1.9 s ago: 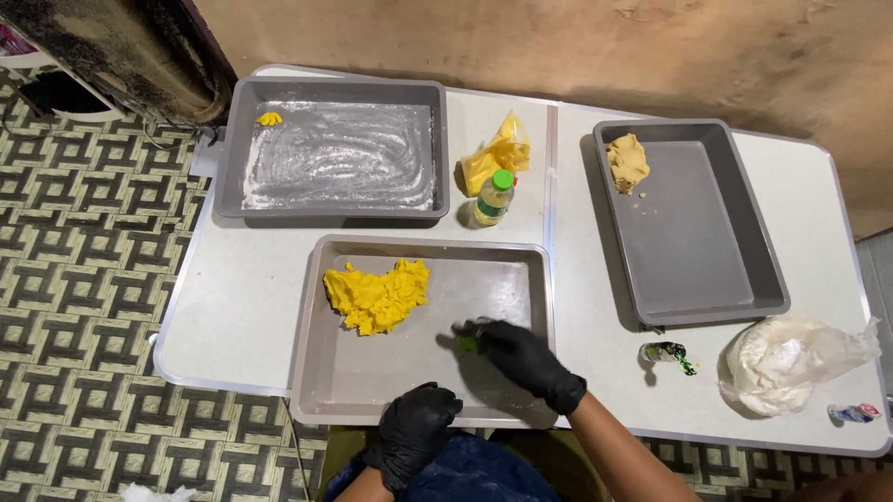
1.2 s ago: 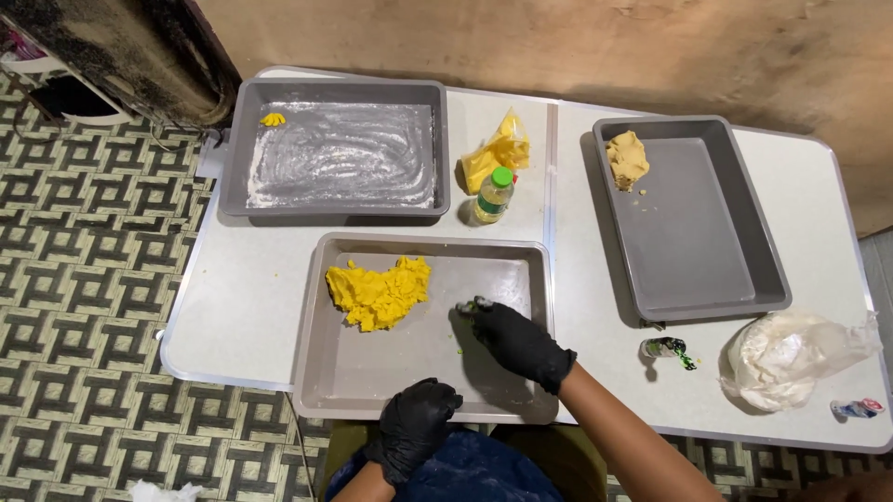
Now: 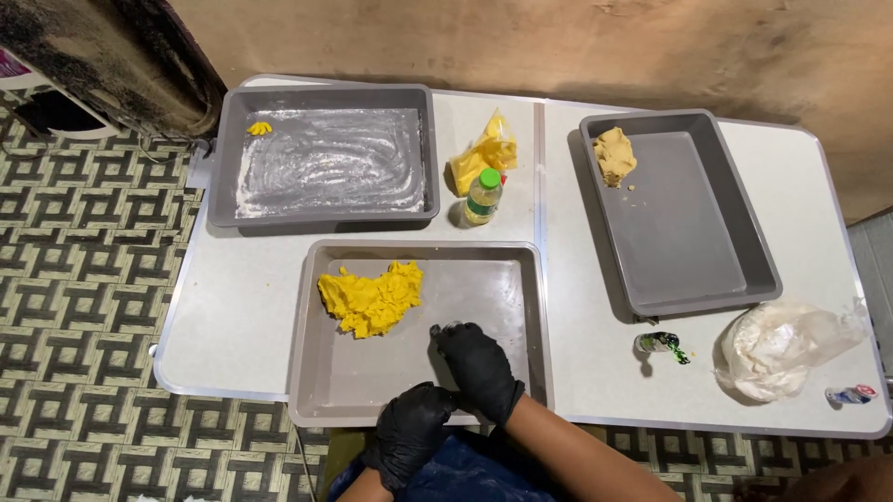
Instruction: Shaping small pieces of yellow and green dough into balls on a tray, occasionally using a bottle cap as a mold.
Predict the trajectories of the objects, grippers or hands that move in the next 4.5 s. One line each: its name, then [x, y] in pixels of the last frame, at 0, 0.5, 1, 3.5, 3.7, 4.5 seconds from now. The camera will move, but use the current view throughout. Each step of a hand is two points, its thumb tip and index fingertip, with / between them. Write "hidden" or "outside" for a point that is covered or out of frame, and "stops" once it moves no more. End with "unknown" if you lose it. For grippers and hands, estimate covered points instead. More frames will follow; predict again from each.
green dough lump: [471, 330] [467, 344] [460, 322] hidden [488, 295] [468, 298]
right hand: [440, 378]/[436, 330] [461, 344]/[455, 322] [454, 326]/[452, 316] [468, 316]/[466, 309] [482, 292]/[476, 288] [459, 307]/[459, 288]

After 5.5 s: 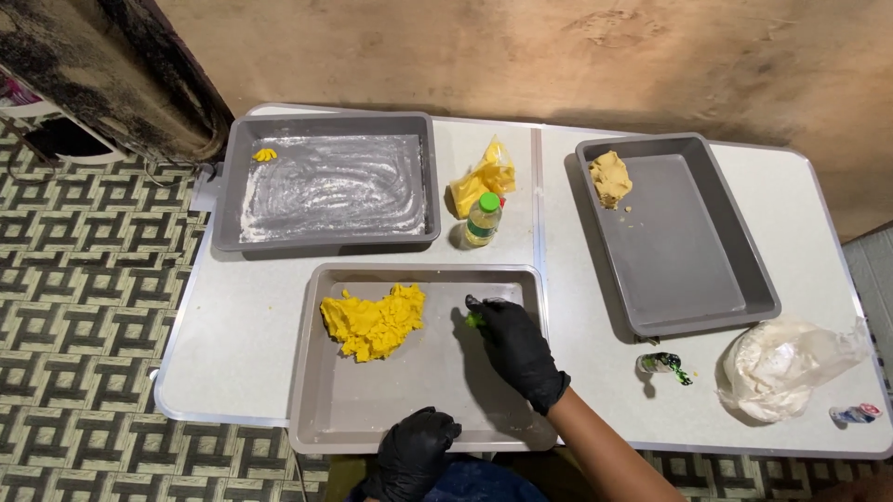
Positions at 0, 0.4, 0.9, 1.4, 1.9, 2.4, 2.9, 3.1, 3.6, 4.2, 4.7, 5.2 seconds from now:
green dough lump: [474, 319] [468, 344] [477, 328] [460, 345] [468, 373] [477, 355] [469, 329] [471, 338] [471, 340] [471, 343] [470, 336] [476, 345]
right hand: [484, 333]/[465, 312] [465, 334]/[475, 325] [466, 337]/[463, 316] [452, 346]/[456, 322] [459, 378]/[458, 366] [463, 362]/[472, 334] [472, 335]/[460, 310] [460, 364]/[446, 340] [447, 356]/[453, 336] [480, 319]/[476, 300] [468, 343]/[463, 324] [469, 356]/[462, 332]

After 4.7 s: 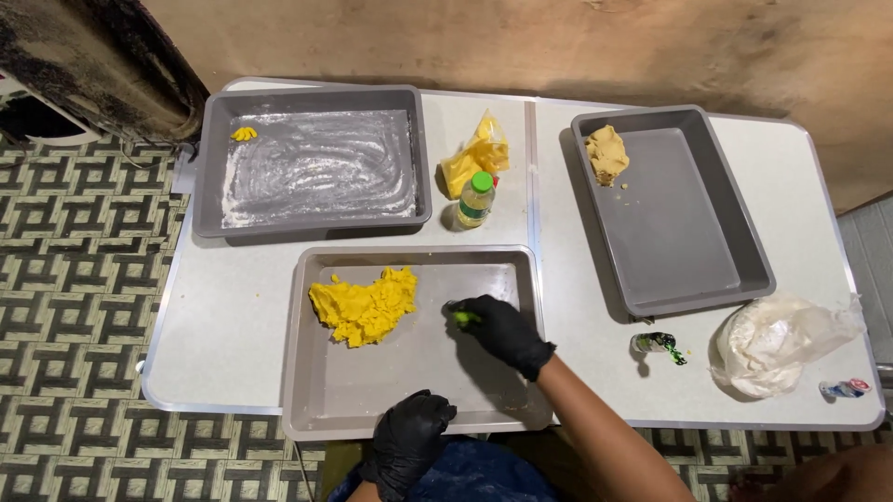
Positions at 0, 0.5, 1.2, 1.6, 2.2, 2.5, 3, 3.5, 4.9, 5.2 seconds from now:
green dough lump: [463, 318] [470, 328] [444, 327] [460, 344] [463, 308] [461, 319] [443, 362] [501, 363] [457, 336] [450, 332]
green food coloring tube: [657, 344] [657, 344] [657, 344] [657, 344] [657, 344] [657, 344] [657, 344] [657, 344] [660, 347] [577, 343]
left hand: [438, 423]/[454, 415] [441, 423]/[456, 415] [444, 420]/[451, 416] [439, 422]/[449, 415] [443, 424]/[454, 415] [448, 436]/[458, 415] [413, 323]/[462, 327] [483, 336]/[475, 339] [482, 388]/[460, 333] [436, 356]/[432, 323]
right hand: [462, 325]/[456, 306] [462, 339]/[455, 314] [449, 329]/[450, 317] [458, 338]/[443, 327] [462, 320]/[450, 302] [466, 309]/[456, 282] [452, 361]/[429, 329] [509, 325]/[473, 315] [626, 340]/[649, 337] [551, 346]/[559, 324]

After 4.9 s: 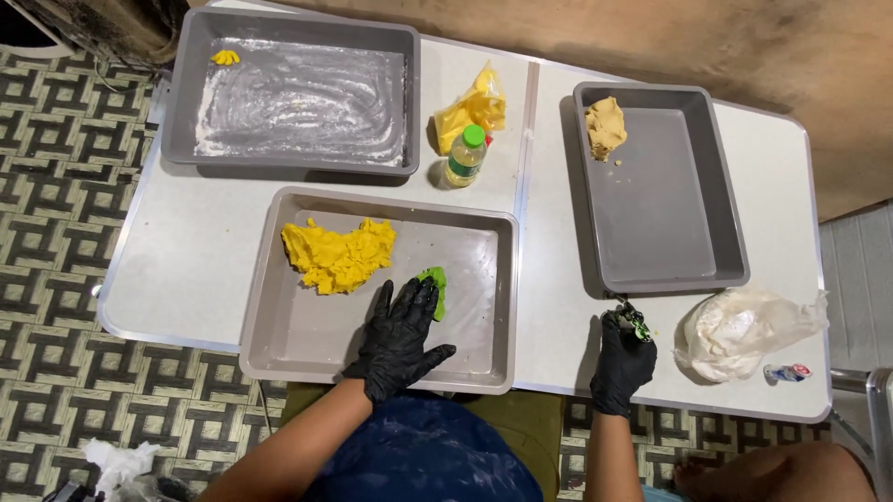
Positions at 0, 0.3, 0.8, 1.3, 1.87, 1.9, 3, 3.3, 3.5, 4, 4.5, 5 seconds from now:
green food coloring tube: [632, 322] [551, 305] [424, 292] [436, 279] [451, 272] [456, 272] [839, 406] [833, 398] [821, 394] [821, 394] hidden hidden
left hand: [453, 345]/[437, 289] [410, 310]/[410, 276] [411, 313]/[415, 286] [410, 315]/[415, 287] [409, 317]/[415, 287] [409, 317]/[415, 286] [408, 314]/[417, 286] [408, 312]/[417, 283] [410, 310]/[417, 283] [409, 322]/[412, 286] [419, 371]/[431, 355] [423, 372]/[440, 357]
right hand: [600, 314]/[623, 313] [526, 310]/[537, 288] [447, 287]/[434, 270] [453, 289]/[441, 264] [445, 283]/[450, 258] [447, 282]/[455, 259] [811, 386]/[819, 392] [794, 384]/[818, 394] [781, 399]/[819, 407] [559, 300]/[564, 278] [540, 303]/[543, 281] [449, 270]/[448, 259]

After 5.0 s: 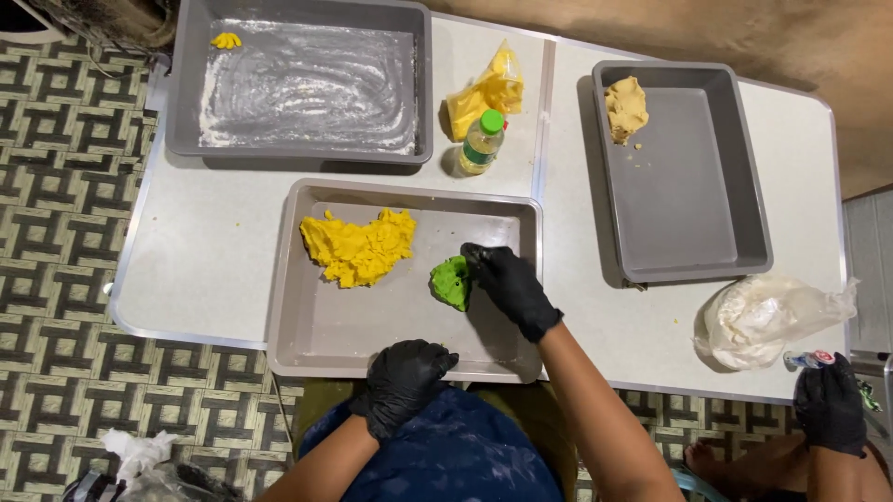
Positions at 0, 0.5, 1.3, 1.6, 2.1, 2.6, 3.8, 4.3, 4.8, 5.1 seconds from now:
green dough lump: [451, 282] [449, 286] [443, 279] [457, 278] [442, 284] [444, 284] [445, 308] [438, 296] [442, 304] [441, 297]
right hand: [467, 267]/[464, 255] [458, 272]/[462, 264] [463, 301]/[446, 276] [475, 259]/[469, 254] [447, 282]/[439, 264] [441, 285]/[446, 275] [456, 320]/[436, 296] [444, 307]/[443, 286] [436, 325]/[441, 273] [448, 290]/[449, 276]

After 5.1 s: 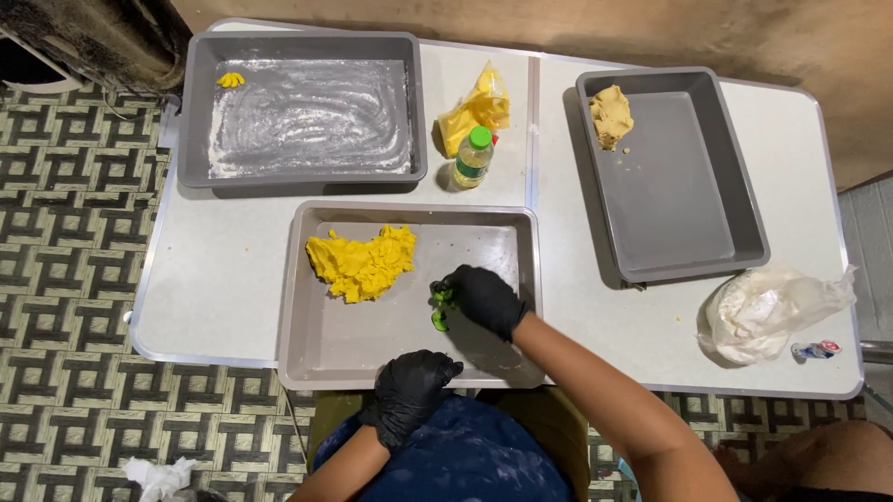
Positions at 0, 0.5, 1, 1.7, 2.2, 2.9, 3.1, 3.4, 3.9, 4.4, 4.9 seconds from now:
green dough lump: [442, 305] [445, 306] [466, 281] [453, 298] [449, 299] [455, 298] [456, 297] [456, 293] [442, 291] [468, 301] [452, 298]
right hand: [448, 298]/[448, 284] [444, 289]/[449, 268] [468, 291]/[459, 281] [470, 292]/[455, 273] [455, 294]/[449, 283] [433, 301]/[443, 293] [453, 287]/[445, 275] [478, 313]/[448, 289] [444, 294]/[446, 289] [485, 282]/[469, 266] [438, 301]/[435, 290]

